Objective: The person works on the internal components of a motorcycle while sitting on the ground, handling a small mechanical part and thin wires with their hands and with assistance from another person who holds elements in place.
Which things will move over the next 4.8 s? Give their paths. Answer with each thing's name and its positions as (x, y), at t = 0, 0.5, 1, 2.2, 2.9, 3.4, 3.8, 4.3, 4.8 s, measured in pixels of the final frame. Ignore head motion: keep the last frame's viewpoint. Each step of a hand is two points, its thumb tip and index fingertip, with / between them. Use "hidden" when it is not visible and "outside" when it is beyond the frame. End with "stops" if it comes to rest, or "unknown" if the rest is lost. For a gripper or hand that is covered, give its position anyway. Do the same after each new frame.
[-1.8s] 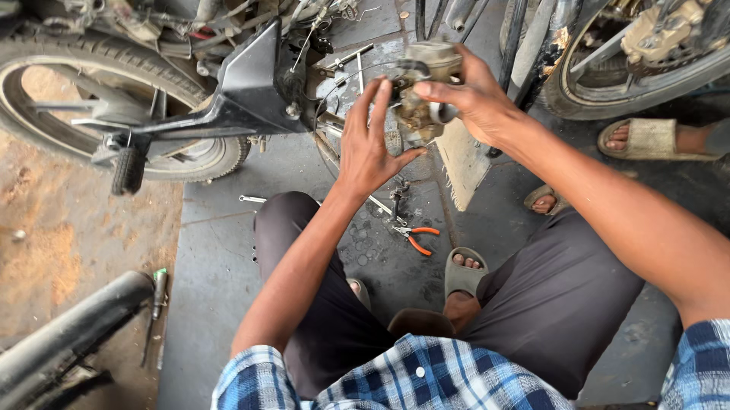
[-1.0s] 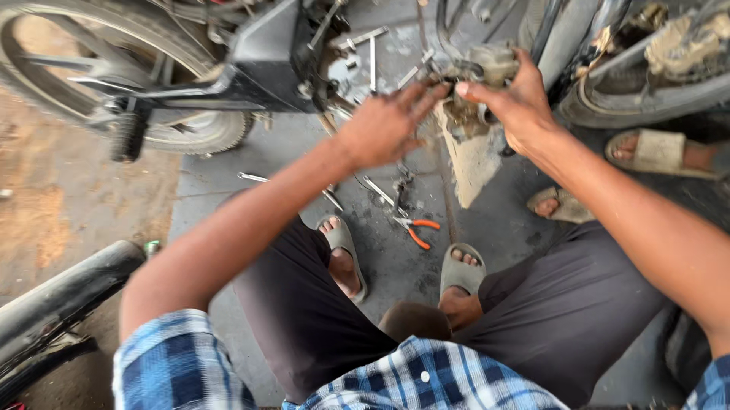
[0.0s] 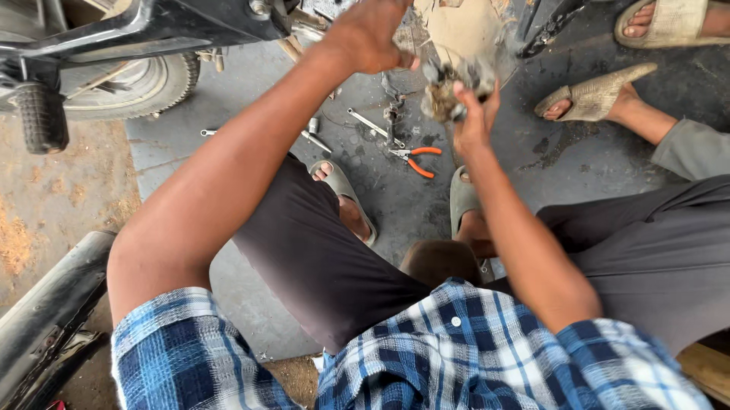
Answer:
metal carburetor: (459, 87) (446, 110) (427, 66) (401, 71) hidden hidden hidden hidden hidden
left hand: (412, 69)/(411, 7) (398, 134)/(406, 90) (382, 158)/(378, 141) (379, 140)/(370, 122) outside outside outside outside outside
right hand: (459, 91)/(485, 69) (443, 101)/(470, 93) (414, 76)/(434, 49) (404, 63)/(401, 46) (465, 24)/(472, 16) outside outside outside outside

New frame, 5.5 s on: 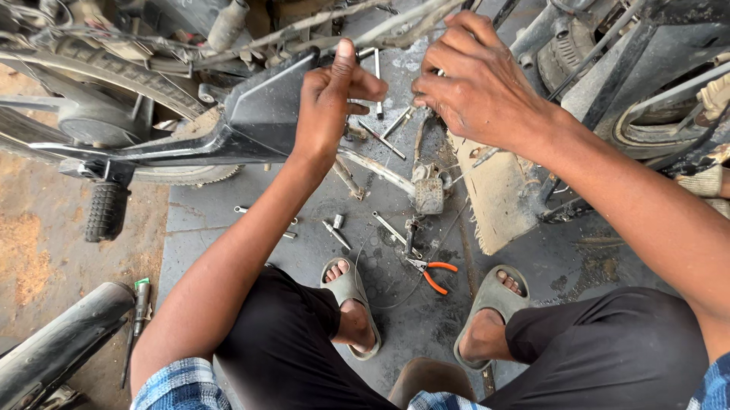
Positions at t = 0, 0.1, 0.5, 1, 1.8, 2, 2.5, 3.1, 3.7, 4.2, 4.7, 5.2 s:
throttle cable with metal slide and needle: (409, 110) (409, 109) (411, 107) (411, 106) (409, 105) (418, 101) (422, 100) (413, 98) (413, 97) (415, 102) (415, 102) (409, 94)
left hand: (355, 56)/(381, 100) (369, 59)/(402, 93) (370, 52)/(400, 98) (384, 68)/(406, 115) (386, 69)/(409, 113) (359, 52)/(387, 98) (371, 58)/(395, 101) (386, 74)/(417, 118) (407, 105)/(414, 114) (408, 102)/(425, 120) (410, 104)/(422, 124) (411, 101)/(403, 95)
right hand: (422, 100)/(423, 89) (425, 98)/(425, 88) (420, 102)/(427, 90) (430, 88)/(428, 86) (417, 97)/(420, 87) (426, 107)/(422, 89) (437, 99)/(428, 91) (432, 91)/(422, 82) (427, 95)/(418, 86) (428, 92)/(420, 92) (427, 103)/(419, 94) (431, 87)/(419, 85)

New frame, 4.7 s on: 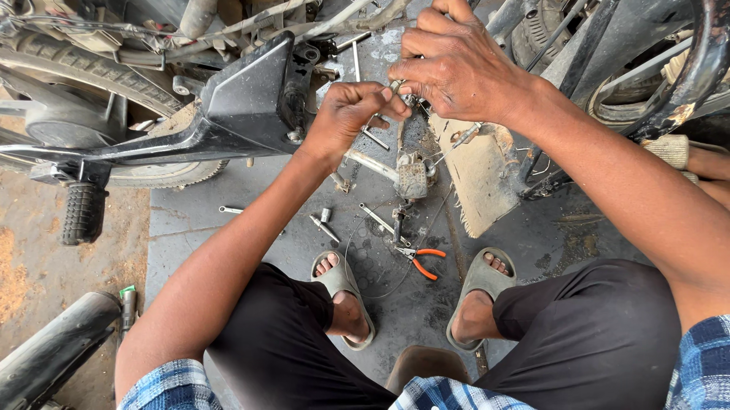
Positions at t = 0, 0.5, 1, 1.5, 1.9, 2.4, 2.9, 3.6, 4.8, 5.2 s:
left hand: (389, 90)/(403, 109) (390, 86)/(381, 81) (388, 85)/(387, 91) (372, 76)/(385, 93) (373, 83)/(387, 95) (377, 89)/(389, 95) (374, 91)/(383, 95) (374, 92)/(381, 93) (389, 89)/(393, 97) (388, 86)/(386, 93)
right hand: (406, 88)/(398, 79) (410, 72)/(397, 70) (405, 73)/(391, 71) (410, 74)/(392, 72) (407, 75)/(393, 72) (405, 75)/(394, 74) (403, 79)/(394, 76) (408, 77)/(396, 74) (405, 78)/(392, 76) (399, 85)/(392, 72)

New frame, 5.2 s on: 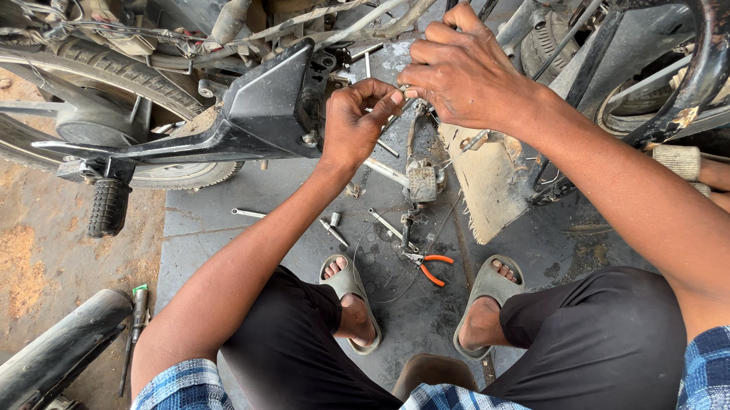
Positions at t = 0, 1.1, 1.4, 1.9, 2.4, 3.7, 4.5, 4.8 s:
left hand: (403, 96)/(400, 102) (395, 91)/(397, 101) (386, 91)/(395, 95) (404, 105)/(389, 93) stops

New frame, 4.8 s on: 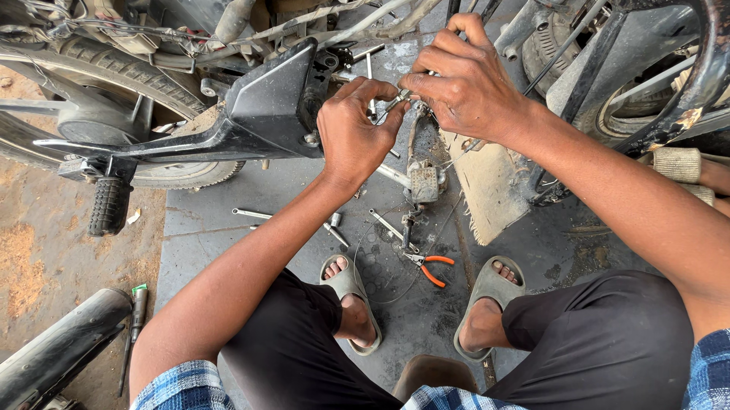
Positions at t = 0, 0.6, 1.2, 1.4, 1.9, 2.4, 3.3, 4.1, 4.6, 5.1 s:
throttle cable with metal slide and needle: (403, 96) (400, 96) (412, 102) (410, 101) (411, 100) (409, 104) (408, 100) (413, 105) (413, 108) (415, 111)
left hand: (405, 105)/(391, 96) (407, 107)/(391, 93) (415, 111)/(401, 107) (411, 112)/(398, 108) (412, 111)/(399, 107) (411, 112)/(399, 108) (409, 111)/(397, 106) (417, 114)/(404, 110) stops
right hand: (419, 85)/(407, 85) (417, 87)/(403, 85) (439, 100)/(417, 94) (439, 99)/(417, 94) (426, 95)/(411, 88) (428, 96)/(409, 90) (431, 94)/(414, 87) (441, 101)/(421, 92) (439, 106)/(423, 99) (440, 104)/(430, 100)

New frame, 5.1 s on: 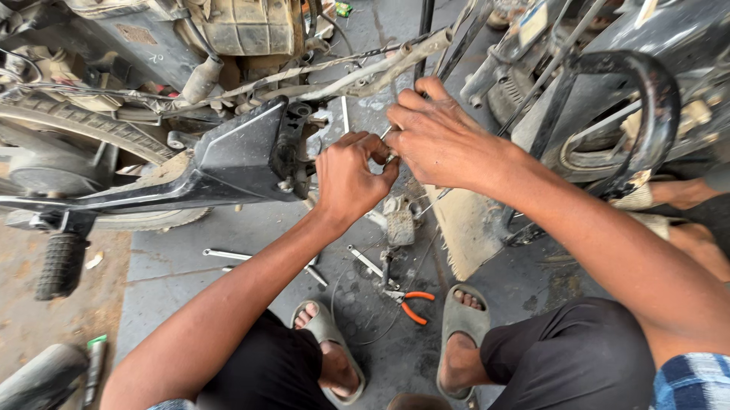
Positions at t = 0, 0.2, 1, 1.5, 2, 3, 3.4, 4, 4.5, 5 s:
throttle cable with metal slide and needle: (389, 157) (385, 157) (385, 155) (388, 154) (386, 153) (367, 145) (367, 143) (375, 161) (396, 155) (398, 159)
left hand: (391, 162)/(381, 160) (389, 164)/(378, 163) (390, 158)/(376, 156) (390, 162)/(380, 159) (389, 163)/(379, 161) (394, 177)/(379, 169) (383, 189)/(367, 181) (385, 200)/(372, 190) (393, 205)/(377, 196) (401, 211)/(383, 201)
right hand: (412, 151)/(402, 147) (413, 153)/(393, 146) (408, 152)/(394, 147) (405, 156)/(393, 150) (401, 147)/(385, 145) (397, 160)/(392, 135) (358, 155)/(377, 161) (364, 149)/(370, 117) (380, 162)/(390, 143) (396, 165)/(394, 150)

